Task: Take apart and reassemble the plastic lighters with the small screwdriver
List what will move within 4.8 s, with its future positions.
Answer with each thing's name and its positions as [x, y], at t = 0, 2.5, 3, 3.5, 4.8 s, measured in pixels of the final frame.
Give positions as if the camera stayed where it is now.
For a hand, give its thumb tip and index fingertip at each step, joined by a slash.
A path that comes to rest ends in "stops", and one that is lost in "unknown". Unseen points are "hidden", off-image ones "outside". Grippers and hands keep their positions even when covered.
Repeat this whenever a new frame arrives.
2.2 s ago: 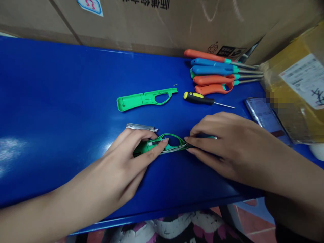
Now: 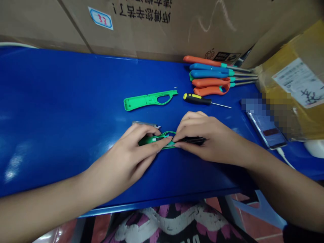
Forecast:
green lighter body with metal nozzle: [169, 141] [161, 141] stops
clear lighter fuel tank: [147, 125] hidden hidden [143, 145] [144, 145]
right hand: [177, 145]/[176, 147] [168, 146]/[162, 148] [168, 146]/[162, 148] [166, 145]/[164, 148] [168, 143]/[165, 147]

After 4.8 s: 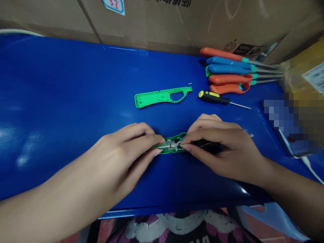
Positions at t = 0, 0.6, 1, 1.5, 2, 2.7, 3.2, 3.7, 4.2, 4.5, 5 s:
green lighter body with metal nozzle: [178, 143] [181, 142] [182, 143] [182, 143] [183, 143] [188, 145] [185, 146] [186, 148] [188, 143] [190, 144] [195, 141]
clear lighter fuel tank: [162, 146] [164, 145] [165, 145] [165, 145] [165, 146] [168, 145] [164, 146] [165, 148] [167, 146] [169, 147] hidden
left hand: [159, 152]/[171, 145] [166, 154]/[171, 147] [170, 151]/[174, 145] [171, 151]/[174, 147] [170, 152]/[174, 146] [172, 155]/[175, 144] [160, 152]/[168, 141] [163, 155]/[168, 147] [167, 147]/[171, 140] [167, 148]/[174, 139] [165, 153]/[196, 146]
right hand: [186, 144]/[183, 149] [188, 143]/[186, 147] [189, 143]/[185, 147] [186, 143]/[183, 147] [187, 145]/[185, 149] [185, 149]/[180, 145] [182, 148]/[177, 148] [178, 151]/[176, 151] [182, 142]/[178, 135] [196, 125]/[192, 130] [221, 146]/[220, 139]

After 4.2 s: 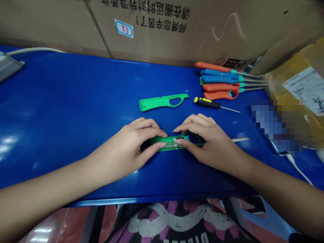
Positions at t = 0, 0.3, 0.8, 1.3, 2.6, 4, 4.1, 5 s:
green lighter body with metal nozzle: [183, 141] [185, 141] [189, 139] [191, 140] [182, 139] [184, 143] stops
green lighter casing cover half: [163, 101] [163, 101] [163, 101] [163, 101] [163, 99] [174, 140] stops
clear lighter fuel tank: [165, 144] [167, 144] hidden hidden [157, 139] hidden hidden hidden
left hand: [164, 143]/[169, 139] [164, 144]/[171, 137] [163, 150]/[189, 143] [156, 147]/[187, 144] [156, 102]/[152, 95] [164, 151]/[177, 136] [164, 150]/[177, 135] [162, 148]/[174, 134]
right hand: [178, 140]/[175, 134] [189, 124]/[186, 129] [212, 144]/[211, 138] [216, 148]/[205, 142] [198, 112]/[191, 96] [202, 148]/[197, 141] [204, 148]/[196, 140] [205, 145]/[196, 144]

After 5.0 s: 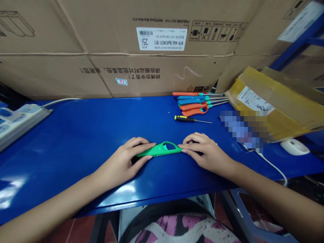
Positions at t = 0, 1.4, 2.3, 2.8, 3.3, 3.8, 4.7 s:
green lighter body with metal nozzle: [168, 151] [171, 148] [165, 142] [166, 146] [170, 143] [170, 142] [168, 134]
green lighter casing cover half: [159, 149] [163, 147] [159, 141] [161, 146] [162, 142] [162, 142] [162, 133]
black and yellow screwdriver: [189, 119] [189, 119] [189, 119] [189, 119] [183, 119] [192, 112] [190, 129]
tiny silver screw: [169, 113] [169, 113] [169, 113] [169, 113] [169, 113] [163, 116] [147, 126]
left hand: [151, 156]/[159, 145] [154, 156]/[160, 145] [157, 136]/[160, 143] [157, 150]/[158, 152] [153, 135]/[160, 134] [171, 112]/[170, 107] [148, 129]/[147, 125]
right hand: [184, 150]/[178, 150] [182, 147]/[177, 142] [165, 149]/[161, 134] [170, 147]/[165, 145] [180, 121]/[179, 114] [186, 113]/[186, 109] [177, 135]/[175, 137]

